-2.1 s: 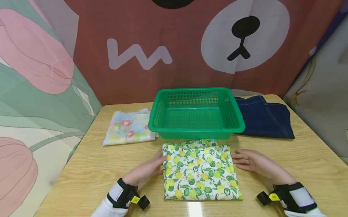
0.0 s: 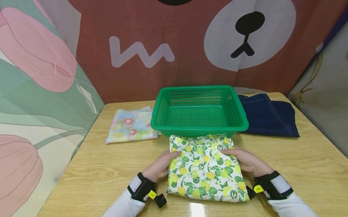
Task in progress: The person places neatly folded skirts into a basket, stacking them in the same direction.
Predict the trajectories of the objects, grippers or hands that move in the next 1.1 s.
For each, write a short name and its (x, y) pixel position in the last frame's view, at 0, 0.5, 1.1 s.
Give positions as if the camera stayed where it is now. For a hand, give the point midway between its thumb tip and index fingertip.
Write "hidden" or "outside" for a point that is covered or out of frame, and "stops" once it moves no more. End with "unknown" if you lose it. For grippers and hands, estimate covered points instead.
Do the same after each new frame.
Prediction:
left hand: (185, 150) (180, 145) unknown

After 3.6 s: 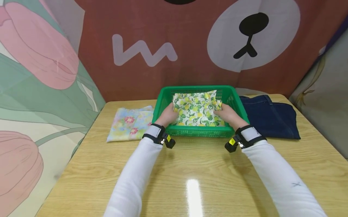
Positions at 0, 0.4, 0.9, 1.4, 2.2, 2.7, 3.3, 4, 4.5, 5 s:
left hand: (179, 106) (177, 109) (178, 112) (181, 111) (182, 111) (174, 110) (167, 127) (172, 140) (174, 159) (174, 157)
right hand: (218, 107) (217, 109) (215, 111) (215, 111) (214, 108) (225, 112) (236, 126) (246, 137) (243, 150) (245, 151)

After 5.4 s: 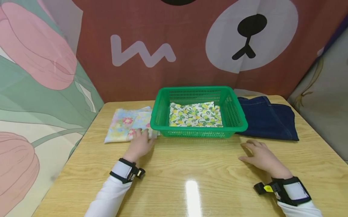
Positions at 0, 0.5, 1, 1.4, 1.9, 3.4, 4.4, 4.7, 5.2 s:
folded pastel floral skirt: (130, 124) (131, 124) (130, 129) (128, 138) (130, 147) (162, 167) (194, 167) (201, 166) (201, 166)
left hand: (151, 136) (135, 128) (129, 135) (125, 141) (125, 150) (161, 169) (196, 167) (202, 166) (187, 152)

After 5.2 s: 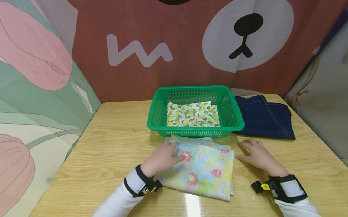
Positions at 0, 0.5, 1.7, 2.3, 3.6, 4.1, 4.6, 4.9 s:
folded pastel floral skirt: (198, 166) (198, 166) (194, 164) (196, 164) (197, 162) (199, 161) (198, 117) (197, 106)
left hand: (184, 152) (172, 159) (172, 151) (172, 147) (173, 144) (171, 140) (162, 113) (163, 106)
right hand: (239, 151) (236, 151) (217, 151) (214, 151) unknown

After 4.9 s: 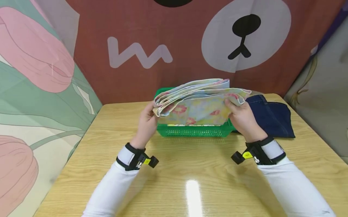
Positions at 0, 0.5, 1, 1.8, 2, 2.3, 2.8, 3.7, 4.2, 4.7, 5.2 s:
folded pastel floral skirt: (197, 105) (197, 108) (196, 109) (195, 110) (194, 110) (193, 112) stops
left hand: (163, 106) (169, 106) (170, 105) (174, 107) (177, 110) (179, 115) (178, 118) (179, 117) (178, 114) (168, 126) (159, 135)
right hand: (226, 96) (220, 103) (215, 104) (208, 108) (208, 110) (209, 114) (214, 107) (210, 105) (205, 113) (222, 122) (236, 129)

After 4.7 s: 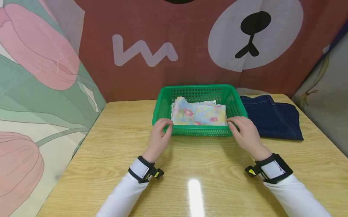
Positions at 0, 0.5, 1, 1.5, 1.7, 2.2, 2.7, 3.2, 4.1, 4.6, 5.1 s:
folded dark denim skirt: (270, 118) (270, 118) (270, 118) (270, 118) (270, 118) (270, 118) (270, 118) (269, 117) (273, 126) (280, 138) (287, 151)
left hand: (174, 126) (164, 134) (163, 146) (163, 155) stops
right hand: (229, 122) (243, 130) (251, 144) (252, 152) (252, 155) (252, 154) (264, 139) (271, 125) (274, 137) unknown

